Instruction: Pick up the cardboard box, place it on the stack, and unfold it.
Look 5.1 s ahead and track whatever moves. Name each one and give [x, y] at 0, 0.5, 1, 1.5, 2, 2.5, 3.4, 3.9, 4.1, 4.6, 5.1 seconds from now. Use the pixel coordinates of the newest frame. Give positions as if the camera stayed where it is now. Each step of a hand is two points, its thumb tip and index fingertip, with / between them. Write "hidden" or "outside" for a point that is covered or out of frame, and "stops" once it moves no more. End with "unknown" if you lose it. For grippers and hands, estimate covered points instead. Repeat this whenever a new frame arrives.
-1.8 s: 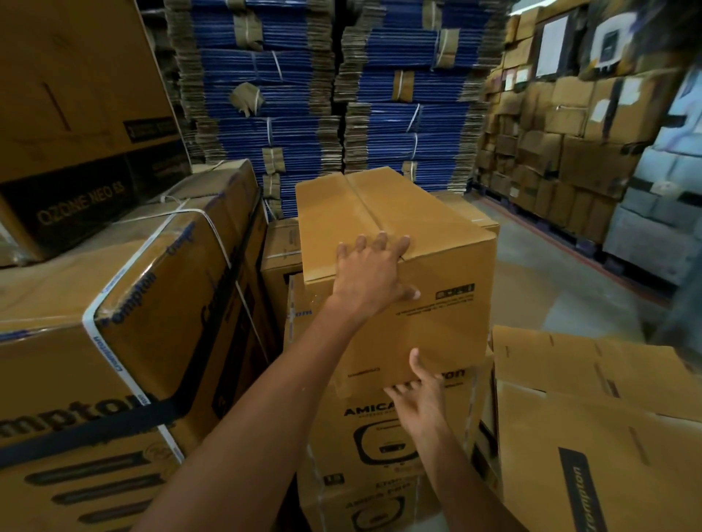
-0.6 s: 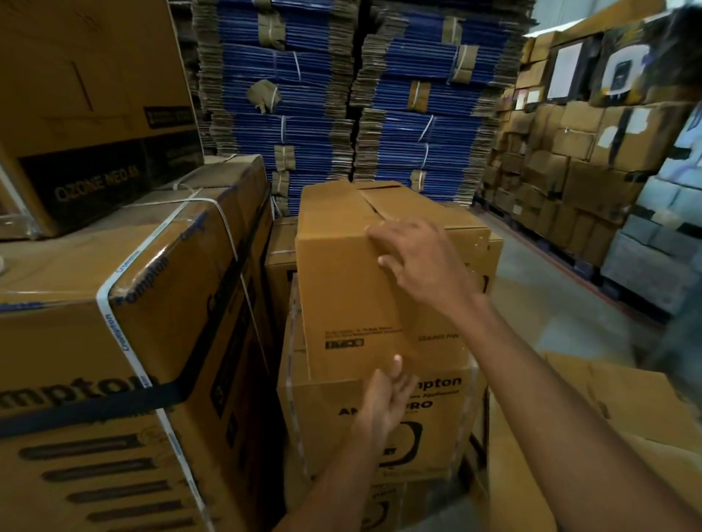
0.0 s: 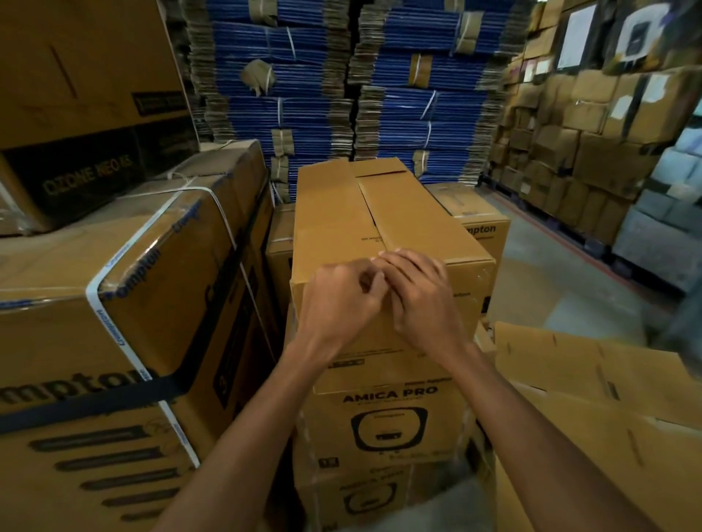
brown Crompton ceiling fan carton: [386, 263] [391, 271] [390, 278] [392, 279] [399, 279] [402, 273] [397, 248] [403, 263] [400, 263] [406, 274] [379, 278]
left hand: [380, 269]/[382, 277] [382, 232]/[373, 236] [374, 235]/[375, 225] [403, 241]/[398, 235] [436, 253]/[417, 242] [448, 240]/[415, 171] [477, 250]/[479, 219] [475, 351]/[484, 311] [444, 302]/[455, 281] [415, 253]/[396, 213] [315, 262]/[285, 248]
right hand: [389, 285]/[380, 258] [386, 246]/[378, 242] [384, 242]/[382, 235] [398, 215]/[391, 214] [412, 197]/[402, 199] [443, 167]/[425, 160] [435, 185]/[415, 179] [394, 231]/[385, 212] [409, 261]/[399, 235] [414, 252]/[411, 242] [408, 266]/[401, 239]

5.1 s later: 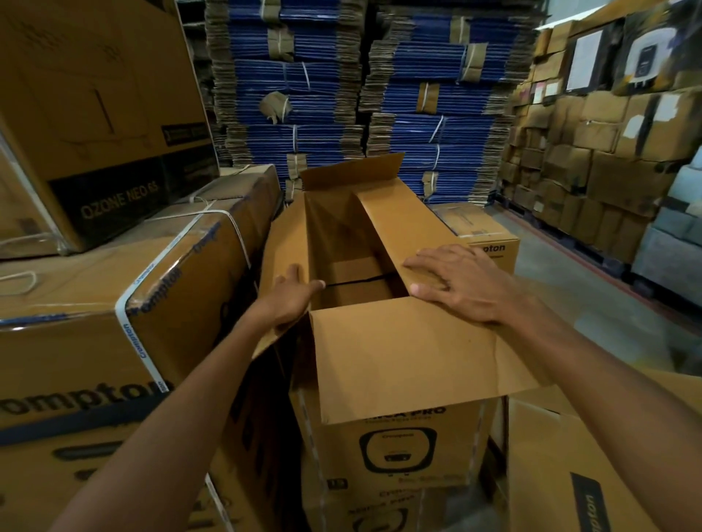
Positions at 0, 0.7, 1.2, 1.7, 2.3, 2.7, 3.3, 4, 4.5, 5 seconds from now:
brown Crompton ceiling fan carton: [384, 296] [411, 275] [435, 274] [434, 274] [439, 272] [428, 278] [412, 285] [423, 271] [418, 275] [419, 278]
left hand: [323, 281]/[295, 267] [359, 296]/[352, 259] [402, 292]/[381, 271] [318, 237]/[285, 211] [321, 256]/[278, 245] [309, 263]/[274, 244] [309, 258]/[277, 241] [305, 253]/[285, 246] [282, 324]/[287, 308] [318, 374]/[299, 348]
right hand: [410, 285]/[405, 260] [372, 307]/[383, 281] [471, 302]/[473, 276] [426, 291]/[438, 274] [422, 258]/[435, 269] [412, 229]/[421, 181] [400, 231]/[399, 204] [419, 252]/[416, 252] [663, 290]/[649, 284] [546, 374]/[573, 345]

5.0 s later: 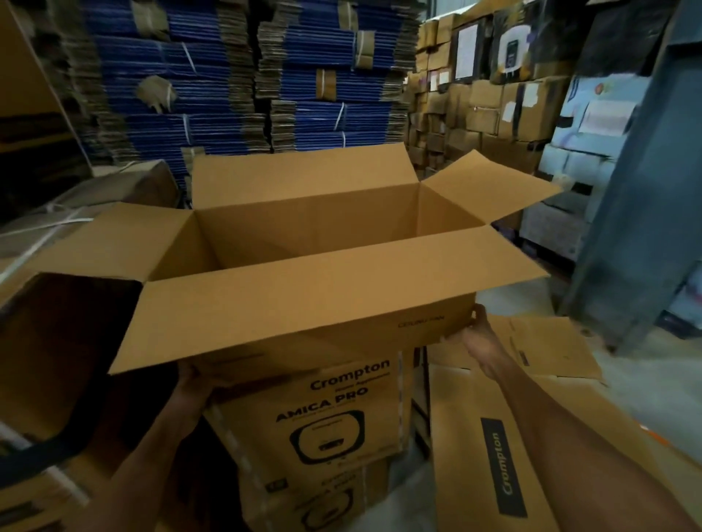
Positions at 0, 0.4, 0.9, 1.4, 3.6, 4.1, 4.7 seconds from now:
brown Crompton ceiling fan carton: [324, 269] [320, 228] [324, 281] [322, 291] [305, 235] [314, 271] [307, 262]
left hand: [229, 385]/[205, 360] [192, 287]/[165, 282] [221, 317]/[190, 299] [199, 260]/[164, 240] [130, 261]/[151, 246] [268, 288]/[281, 284] [266, 311]/[267, 302]
right hand: [443, 341]/[464, 311] [454, 236]/[470, 223] [432, 263]/[449, 245] [401, 207]/[421, 187] [368, 255]/[364, 262] [317, 167]/[342, 185] [326, 166]/[354, 163]

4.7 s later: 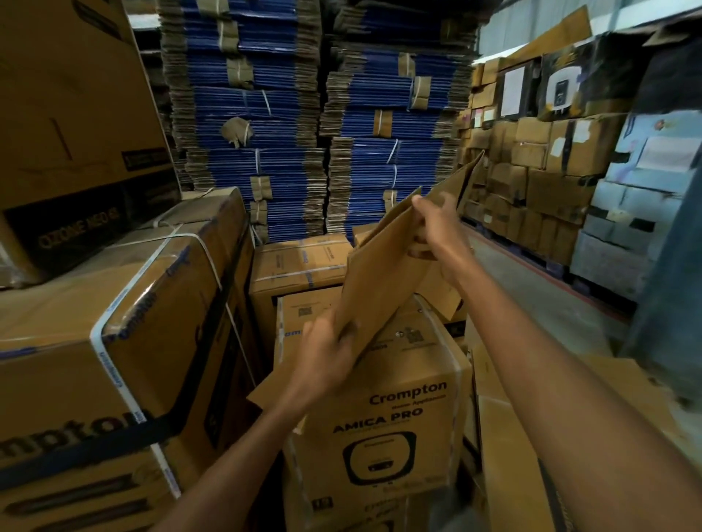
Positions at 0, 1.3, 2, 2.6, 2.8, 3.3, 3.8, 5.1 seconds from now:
brown Crompton ceiling fan carton: [378, 280] [393, 298] [595, 348] outside [687, 491] [646, 498] [623, 469] [623, 469]
left hand: [355, 317]/[352, 310] [318, 341]/[296, 338] [539, 376]/[512, 369] [662, 525]/[606, 492] outside outside outside outside
right hand: [414, 194]/[433, 192] [476, 332]/[473, 327] outside outside outside outside outside outside

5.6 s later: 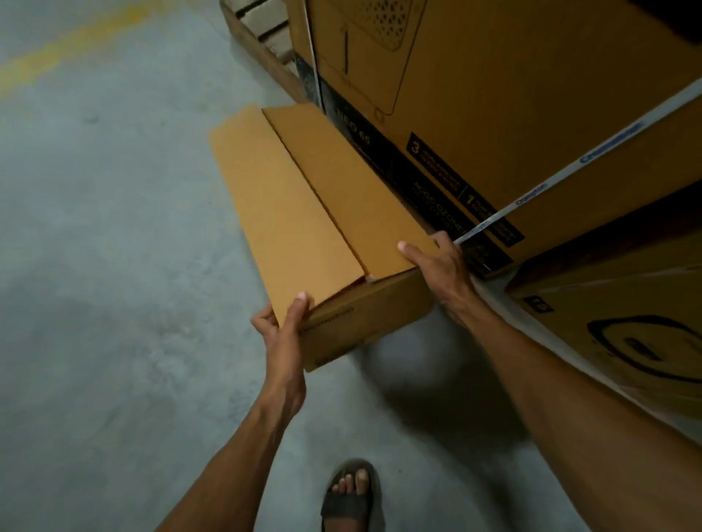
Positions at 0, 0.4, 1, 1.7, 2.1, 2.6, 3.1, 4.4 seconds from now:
left hand: [301, 295]/[278, 304] outside unknown
right hand: [397, 241]/[422, 240] [421, 204]/[461, 207] unknown

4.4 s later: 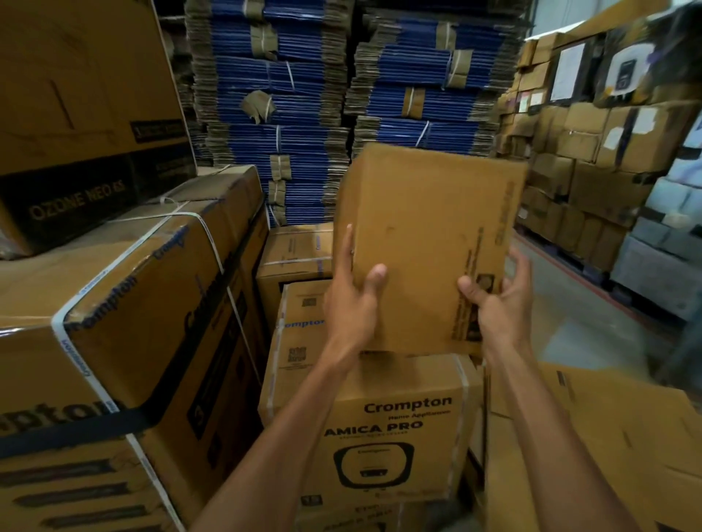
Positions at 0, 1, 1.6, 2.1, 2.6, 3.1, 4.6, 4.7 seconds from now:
brown Crompton ceiling fan carton: [428, 250] [379, 310] [384, 307] [389, 316] [393, 315] [390, 307] [384, 315] [384, 316]
left hand: [384, 260]/[346, 224] [378, 372]/[384, 375] [374, 288]/[371, 286] [420, 312]/[403, 297] [420, 306]/[405, 274] [418, 309]/[425, 257] [287, 257]/[294, 240] [294, 254]/[301, 239]
right hand: [458, 278]/[499, 246] [392, 356]/[376, 311] [380, 302]/[383, 290] [389, 281]/[398, 275] [410, 249]/[415, 248] [427, 235]/[417, 240] [408, 352]/[409, 290] [408, 352]/[409, 290]

